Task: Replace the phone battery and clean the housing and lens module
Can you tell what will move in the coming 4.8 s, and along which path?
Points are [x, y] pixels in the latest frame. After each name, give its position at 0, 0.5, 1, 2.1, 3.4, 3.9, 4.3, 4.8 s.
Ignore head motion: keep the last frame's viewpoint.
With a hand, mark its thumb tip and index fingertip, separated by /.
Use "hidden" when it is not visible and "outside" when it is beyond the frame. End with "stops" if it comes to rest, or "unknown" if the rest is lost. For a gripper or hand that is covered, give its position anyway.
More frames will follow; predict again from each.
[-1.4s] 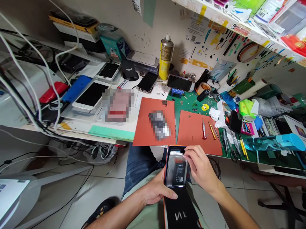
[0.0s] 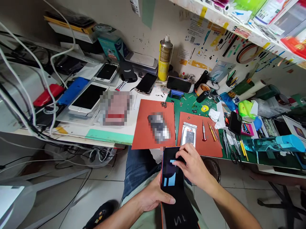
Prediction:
orange and blue battery box: [173, 174] [171, 173] [172, 175] [173, 176] [144, 92] [143, 78] [142, 67] [140, 56]
blue and purple adhesive strip sheet: [170, 174] [169, 178] [191, 139] stops
left hand: [174, 207]/[177, 168] [174, 207]/[176, 171] [173, 207]/[177, 173] [161, 171]/[180, 175] [137, 84]/[141, 86] unknown
right hand: [174, 161]/[175, 159] [172, 171]/[172, 166] [199, 135]/[198, 131] [190, 158]/[187, 155] unknown

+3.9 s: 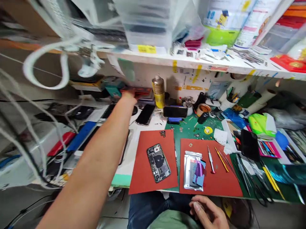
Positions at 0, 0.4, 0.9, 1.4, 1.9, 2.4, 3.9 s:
orange and blue battery box: [142, 113] [140, 103] [139, 93] stops
black phone battery: [194, 173] [194, 173] [194, 173] [194, 173] [194, 173] [203, 178] hidden
silver anti-static bag: [193, 170] [193, 170] [193, 170] [193, 170] [195, 171] [203, 177] [200, 215]
blue and purple adhesive strip sheet: [199, 172] [199, 172] [200, 173] [229, 170] [224, 164] hidden [224, 163]

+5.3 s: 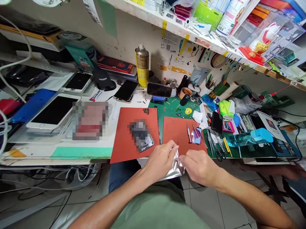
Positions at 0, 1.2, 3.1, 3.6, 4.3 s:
silver anti-static bag: [174, 167] [165, 185] [167, 196] [169, 184] [162, 183]
left hand: [177, 146]/[175, 154] [179, 156]/[175, 165] [163, 193]/[168, 191] [166, 193]/[168, 173] [168, 193]/[160, 194]
right hand: [183, 162]/[182, 169] [197, 164]/[197, 163] [169, 190]/[165, 195] [171, 180]/[173, 194] [168, 179]/[168, 184]

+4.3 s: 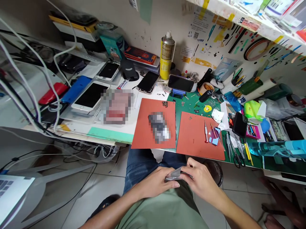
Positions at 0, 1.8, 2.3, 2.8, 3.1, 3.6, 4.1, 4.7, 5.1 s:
black phone battery: hidden hidden [187, 136] [187, 136] [187, 135] [185, 140] [177, 141] [177, 145] [177, 144]
silver anti-static bag: [175, 175] [176, 141] [141, 55] stops
left hand: [181, 186]/[173, 185] [160, 159]/[153, 172] unknown
right hand: [182, 173]/[181, 177] [185, 121]/[185, 129] [147, 59]/[146, 59] [192, 141]/[191, 145] [186, 138]/[190, 127] [192, 134]/[190, 136] [185, 140]/[184, 138] [183, 147]/[183, 146] [184, 147]/[184, 144]

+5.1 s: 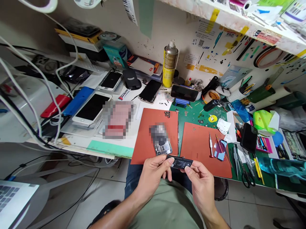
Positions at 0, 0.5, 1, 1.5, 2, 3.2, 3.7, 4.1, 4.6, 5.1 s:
black phone battery: [180, 163] [179, 165] [178, 159] [176, 158] [174, 156] [177, 166] [178, 165] [196, 153] [194, 159] [181, 164]
left hand: [174, 158]/[172, 171] [172, 157]/[178, 158] [175, 162]/[177, 157] [174, 165]/[178, 157] [174, 164]/[181, 158] [177, 163]/[180, 166] [175, 161]/[178, 163] [166, 159]/[157, 150] [168, 142]/[158, 136] [154, 155]/[158, 142]
right hand: [187, 167]/[187, 163] [184, 167]/[181, 166] [188, 161]/[186, 155] [184, 163]/[180, 160] [183, 163]/[180, 162] [181, 162]/[175, 164] [181, 167]/[179, 162] [202, 151]/[202, 148] [201, 156]/[201, 152] [188, 160]/[186, 154]

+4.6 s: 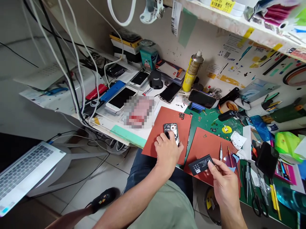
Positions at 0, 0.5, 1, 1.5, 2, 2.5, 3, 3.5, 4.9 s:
black phone battery: [201, 165] [187, 165] [168, 147] [165, 147] [165, 147] [166, 146] [163, 146] [163, 147] [166, 146]
opened phone housing: [171, 137] [170, 143] [165, 142] stops
left hand: [178, 141]/[169, 134] [163, 151]/[169, 139] [157, 161]/[156, 146] [157, 157]/[157, 148] stops
right hand: [209, 163]/[210, 159] [196, 162]/[194, 158] [175, 144]/[178, 144] [172, 144]/[176, 145] [173, 146]/[176, 146] [172, 145]/[176, 146] [170, 140]/[165, 138] [170, 141]/[162, 140] [175, 144]/[174, 141]

